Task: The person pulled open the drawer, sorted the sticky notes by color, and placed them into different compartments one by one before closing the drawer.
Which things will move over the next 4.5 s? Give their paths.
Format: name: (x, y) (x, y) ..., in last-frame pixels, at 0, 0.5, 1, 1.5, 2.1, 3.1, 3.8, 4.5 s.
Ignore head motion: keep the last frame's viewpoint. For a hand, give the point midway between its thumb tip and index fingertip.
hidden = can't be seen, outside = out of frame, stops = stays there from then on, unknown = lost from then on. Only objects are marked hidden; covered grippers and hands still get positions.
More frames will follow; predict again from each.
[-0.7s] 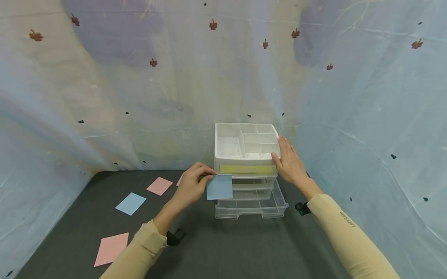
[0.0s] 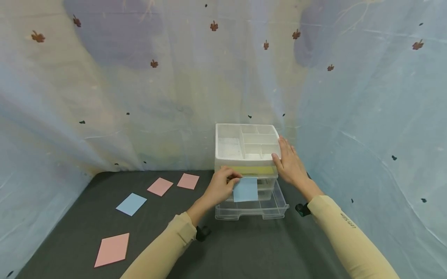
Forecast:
blue sticky note pad: (245, 190) (258, 196) (267, 199) (267, 201) stops
left hand: (238, 180) (253, 186) (261, 190) (262, 194) (260, 198) (259, 195) (244, 181) (201, 177)

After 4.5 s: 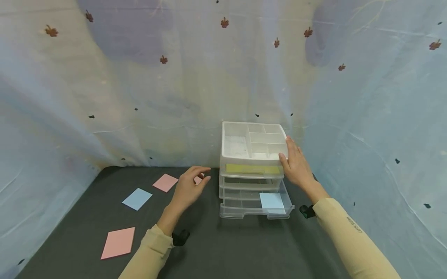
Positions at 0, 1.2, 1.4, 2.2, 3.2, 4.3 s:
left hand: (207, 174) (136, 187) (132, 191) (128, 200) (126, 202) (128, 191)

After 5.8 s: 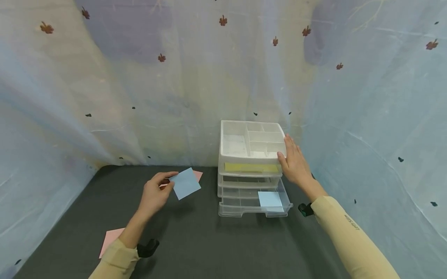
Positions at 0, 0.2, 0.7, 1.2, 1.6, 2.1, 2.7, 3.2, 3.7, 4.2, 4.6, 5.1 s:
blue sticky note pad: (185, 184) (193, 184) (213, 185) (230, 186) (242, 189) (248, 198) stops
left hand: (172, 179) (180, 179) (200, 179) (220, 178) (234, 181) (242, 189) (242, 193) (241, 195) (239, 198) (240, 196) (244, 190) (246, 189)

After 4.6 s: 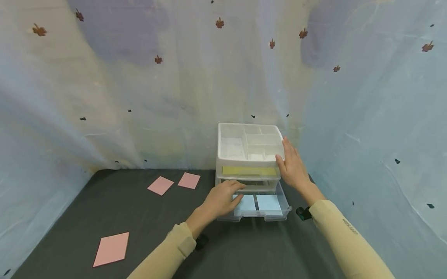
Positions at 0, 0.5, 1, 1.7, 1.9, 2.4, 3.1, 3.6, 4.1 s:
left hand: (242, 193) (244, 193) (255, 207) (263, 227) (260, 226) (256, 220) (256, 216) (256, 211) (254, 206)

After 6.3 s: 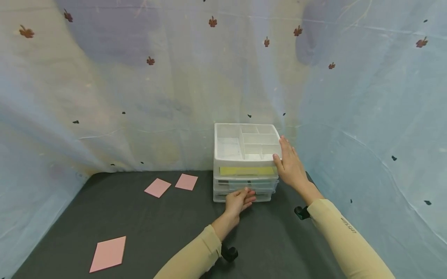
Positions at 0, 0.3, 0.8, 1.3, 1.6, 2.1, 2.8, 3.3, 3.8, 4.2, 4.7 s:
clear plastic drawer: (243, 198) (243, 198) (243, 198) (243, 198) (243, 198) (243, 196) (242, 196) (244, 199) (246, 202) (246, 206) (247, 211)
left hand: (247, 189) (246, 187) (246, 186) (247, 193) (245, 197) (243, 197) (240, 196) (241, 200) (241, 205) (242, 211) (244, 220)

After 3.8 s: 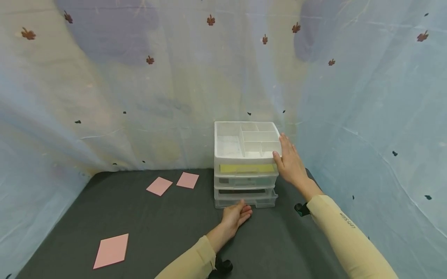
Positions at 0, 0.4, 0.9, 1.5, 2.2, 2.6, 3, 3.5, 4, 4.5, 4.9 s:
clear plastic drawer: (246, 200) (246, 204) (247, 208) (248, 211) stops
left hand: (242, 203) (243, 209) (244, 217) (245, 223) (245, 226) (242, 227) (230, 222) (203, 210) (163, 206) (125, 213) (110, 232)

